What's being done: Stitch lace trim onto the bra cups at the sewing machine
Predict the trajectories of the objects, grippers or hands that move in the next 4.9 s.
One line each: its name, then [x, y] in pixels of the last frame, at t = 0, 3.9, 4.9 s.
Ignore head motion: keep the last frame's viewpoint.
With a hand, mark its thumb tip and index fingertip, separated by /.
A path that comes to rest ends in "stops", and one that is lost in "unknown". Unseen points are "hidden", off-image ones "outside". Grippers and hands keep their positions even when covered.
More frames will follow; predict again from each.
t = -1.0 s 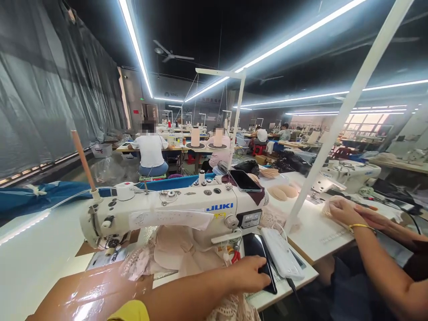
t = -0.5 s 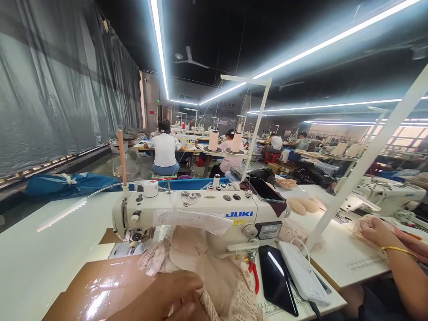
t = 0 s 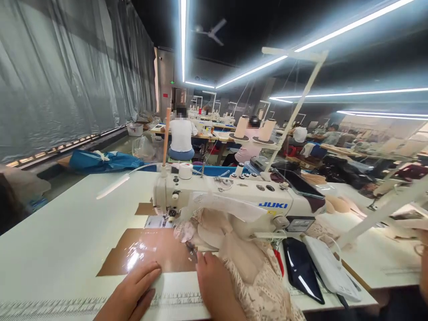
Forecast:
left hand: [153, 293]/[163, 273] [166, 282]/[182, 271] [177, 268]/[182, 268]
right hand: [201, 262]/[199, 252] [261, 266]/[252, 248] [190, 277]/[187, 260]

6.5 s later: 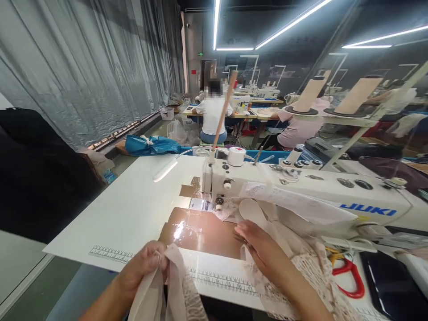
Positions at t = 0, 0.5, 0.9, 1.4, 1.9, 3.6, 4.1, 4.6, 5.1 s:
metal thread snips: [243, 239] [234, 237] [169, 233] [204, 240] [236, 239] stops
beige lace bra cup: [167, 290] [124, 250] [120, 255] [128, 242] [159, 254] [128, 214] stops
beige lace bra cup: hidden hidden hidden hidden [246, 248] hidden [188, 245] [185, 278] [179, 267]
left hand: [159, 256]/[159, 267] [152, 224]/[161, 218] [162, 244]/[176, 230] [153, 222]/[166, 222] [178, 217]/[186, 223] [160, 253]/[170, 221] [170, 270]/[182, 262] [177, 274]/[188, 264] [181, 248]/[175, 264]
right hand: [252, 243]/[237, 229] [228, 234]/[222, 225] [171, 231]/[180, 250] [204, 243]/[203, 235] [174, 246]/[174, 248] unknown

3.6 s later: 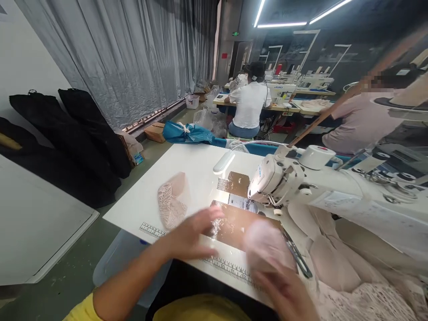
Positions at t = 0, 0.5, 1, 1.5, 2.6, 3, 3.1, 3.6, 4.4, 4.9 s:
beige lace bra cup: hidden [242, 246] [247, 282] [241, 270] [257, 263] [231, 275] [233, 274] [236, 272] [244, 279] [223, 214]
left hand: [212, 247]/[220, 216] [233, 271]/[241, 263] [239, 276]/[244, 266] [240, 249]/[230, 263] [215, 277]/[221, 259] [229, 247]/[226, 251] [228, 248]/[224, 254] [239, 273]/[239, 257] [247, 260]/[243, 262] [218, 201]/[213, 209]

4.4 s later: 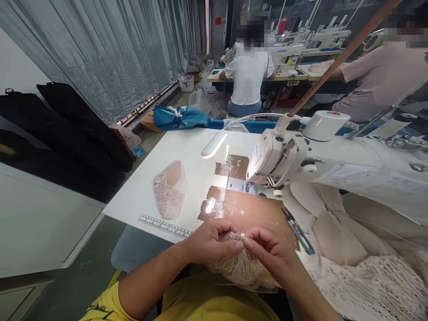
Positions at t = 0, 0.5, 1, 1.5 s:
beige lace bra cup: [241, 262] [215, 202] [220, 197] [227, 203]
left hand: [243, 244]/[240, 245] [211, 187]/[206, 196] [244, 215]/[243, 214] [244, 198]/[248, 197]
right hand: [244, 239]/[247, 248] [265, 217]/[263, 216] [255, 206]/[244, 208] [259, 207]/[245, 197]

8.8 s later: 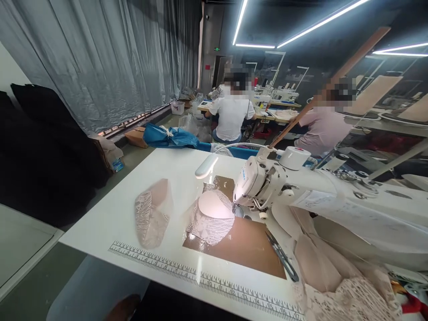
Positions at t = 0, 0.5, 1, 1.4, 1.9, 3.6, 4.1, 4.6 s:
beige lace bra cup: [213, 215] [213, 215] [215, 217] [214, 217] [214, 211] [199, 207] [168, 201] [168, 201]
beige lace bra cup: [331, 278] [331, 278] [331, 278] [331, 278] [331, 278] hidden [223, 280] [236, 285]

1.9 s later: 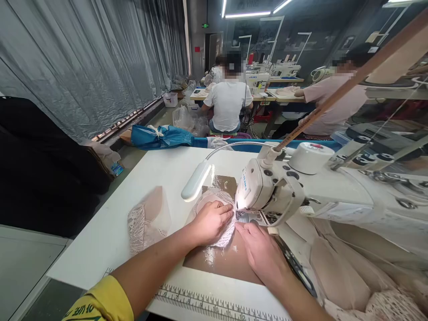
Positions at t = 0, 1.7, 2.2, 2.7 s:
beige lace bra cup: [215, 218] [195, 224] [155, 225] [155, 225]
beige lace bra cup: [348, 287] hidden [231, 304] [246, 309]
left hand: [229, 221]/[236, 213] [196, 247]/[200, 234] [205, 319]/[226, 282] outside/[224, 257]

